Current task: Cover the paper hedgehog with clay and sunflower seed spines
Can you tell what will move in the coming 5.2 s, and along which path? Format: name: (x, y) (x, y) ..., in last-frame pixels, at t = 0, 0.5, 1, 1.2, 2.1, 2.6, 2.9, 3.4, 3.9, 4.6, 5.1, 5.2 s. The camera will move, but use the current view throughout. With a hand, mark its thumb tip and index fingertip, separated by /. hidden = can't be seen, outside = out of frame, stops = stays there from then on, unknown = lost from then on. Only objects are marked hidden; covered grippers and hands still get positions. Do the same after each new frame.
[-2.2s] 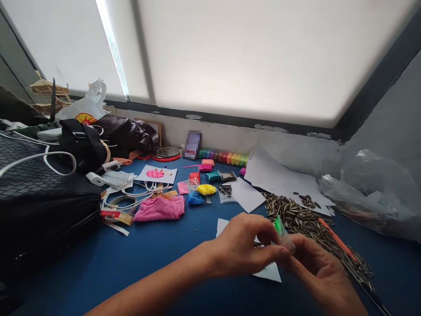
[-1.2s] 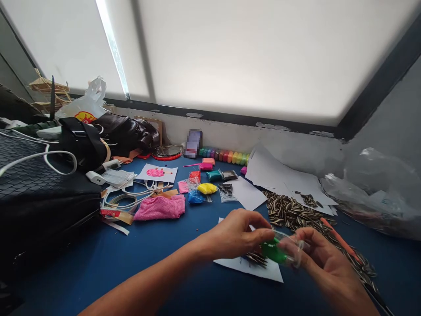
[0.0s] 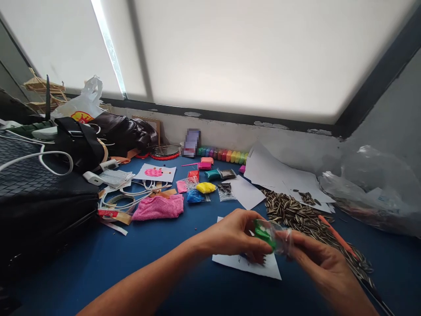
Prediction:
clear bag of green clay: (271, 236) (272, 236) (271, 235) (272, 236) (265, 236) (262, 228) (259, 225) (246, 207) (237, 201) (249, 248) (242, 223) (244, 233)
small green clay piece: hidden hidden hidden hidden hidden hidden hidden (286, 233) (268, 239) hidden hidden hidden
left hand: (286, 254)/(273, 238) (280, 251)/(270, 235) (280, 247)/(270, 242) (284, 251)/(269, 239) (294, 255)/(270, 247) (291, 239)/(271, 247) (277, 236)/(265, 242) (258, 217)/(257, 214) (247, 205)/(251, 201) (273, 236)/(278, 249) (278, 229)/(262, 232) (273, 221)/(264, 232)
right hand: (280, 242)/(272, 240) (278, 242)/(274, 248) (277, 246)/(274, 246) (275, 250)/(272, 244) (272, 251)/(267, 252) (274, 240)/(265, 241) (270, 235)/(266, 238) (285, 232)/(278, 226) (272, 238)/(266, 242) (275, 236)/(272, 234) (277, 240)/(276, 242) (281, 238)/(278, 247)

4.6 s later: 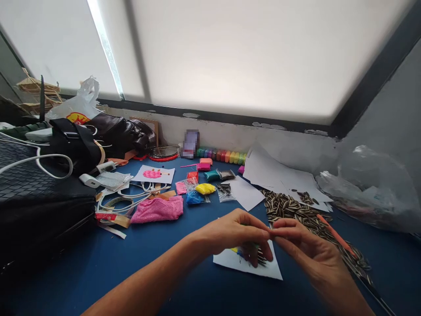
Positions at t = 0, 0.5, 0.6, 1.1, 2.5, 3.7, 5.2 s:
clear bag of green clay: (251, 249) (243, 224) (245, 235) (245, 237) (241, 234) hidden (254, 224)
small green clay piece: hidden hidden hidden hidden (275, 229) (249, 234) hidden
left hand: (274, 236)/(279, 249) (279, 230)/(263, 232) (274, 221)/(265, 232) (273, 218)/(267, 240) (256, 222)/(261, 224) (236, 225)/(236, 228) (265, 218)/(266, 218)
right hand: (276, 237)/(273, 234) (278, 240)/(277, 243) (282, 238)/(279, 247) (283, 229)/(277, 239) (277, 238)/(271, 234) (251, 235)/(248, 239) (267, 227)/(265, 236)

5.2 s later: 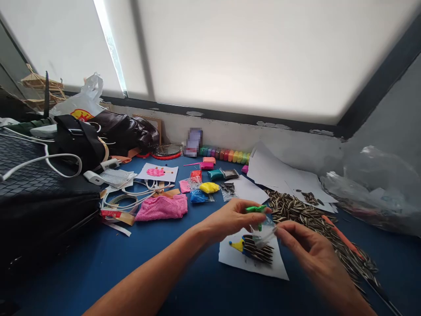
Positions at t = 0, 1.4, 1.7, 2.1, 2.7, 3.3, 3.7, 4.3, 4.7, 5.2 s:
clear bag of green clay: (261, 224) (263, 222) (264, 223) (267, 227) (267, 227) (266, 227) (264, 227) (251, 210) (249, 210) (242, 208)
left hand: (273, 218)/(273, 218) (267, 226)/(264, 219) (263, 227)/(265, 220) (270, 233)/(268, 226) (269, 234)/(269, 227) (277, 241)/(270, 226) (275, 241)/(269, 229) (250, 213)/(257, 206) (246, 213)/(256, 202) (251, 192)/(252, 199)
right hand: (275, 227)/(271, 236) (279, 230)/(279, 234) (276, 230)/(280, 234) (275, 232)/(279, 241) (272, 238)/(267, 234) (274, 239)/(268, 237) (273, 240)/(267, 240) (283, 228)/(276, 227) (286, 232)/(287, 239) (279, 230)/(276, 242)

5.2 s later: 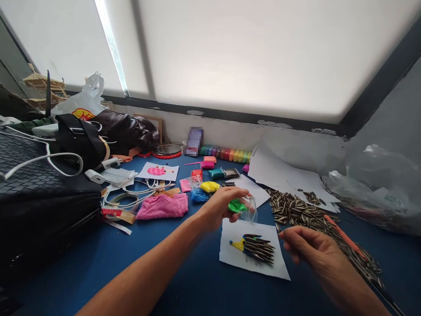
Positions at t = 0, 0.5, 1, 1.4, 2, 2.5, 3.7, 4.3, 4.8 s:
small green clay piece: hidden hidden hidden (276, 233) hidden hidden hidden (270, 237) (264, 238)
left hand: (252, 191)/(253, 198) (258, 194)/(254, 201) (259, 193)/(254, 202) (259, 195)/(253, 203) stops
right hand: (281, 230)/(278, 242) (284, 227)/(292, 255) (282, 228)/(283, 243) (278, 234)/(275, 234) (283, 230)/(278, 237) (277, 232)/(274, 235) (278, 232)/(279, 245) (271, 237)/(270, 240) (267, 240)/(262, 241)

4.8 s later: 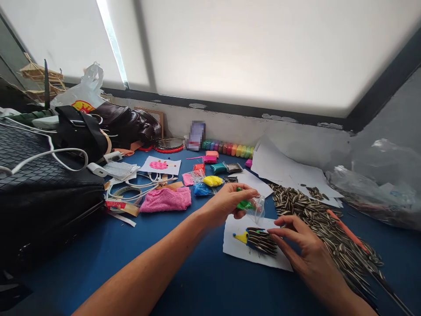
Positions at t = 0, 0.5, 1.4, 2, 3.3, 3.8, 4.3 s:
right hand: (271, 233)/(266, 235) (276, 232)/(269, 232) (272, 231)/(268, 235) (273, 230)/(270, 237) (276, 232)/(274, 241) (275, 234)/(272, 241) (277, 236)/(270, 239)

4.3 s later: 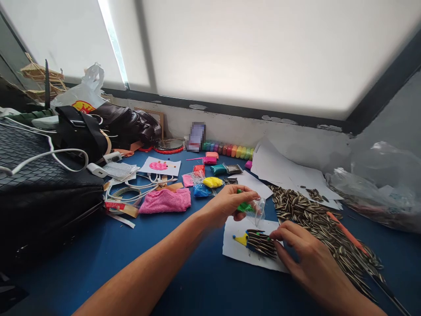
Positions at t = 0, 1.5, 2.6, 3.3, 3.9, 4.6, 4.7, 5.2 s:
clear bag of green clay: (252, 208) (252, 208) (252, 208) (268, 216) (270, 217) (273, 222) (271, 220) (274, 227)
left hand: (265, 194)/(258, 200) (264, 195)/(259, 200) (264, 194)/(258, 201) (280, 223)/(272, 216) (276, 226)/(273, 222) (278, 227)/(275, 225) (276, 225)/(272, 228) (273, 223)/(273, 237)
right hand: (276, 238)/(270, 241) (273, 235)/(269, 240) (273, 234)/(272, 241) (284, 227)/(282, 237) (284, 229)/(277, 229) (283, 229)/(272, 228) (281, 230)/(270, 229) (277, 234)/(269, 230)

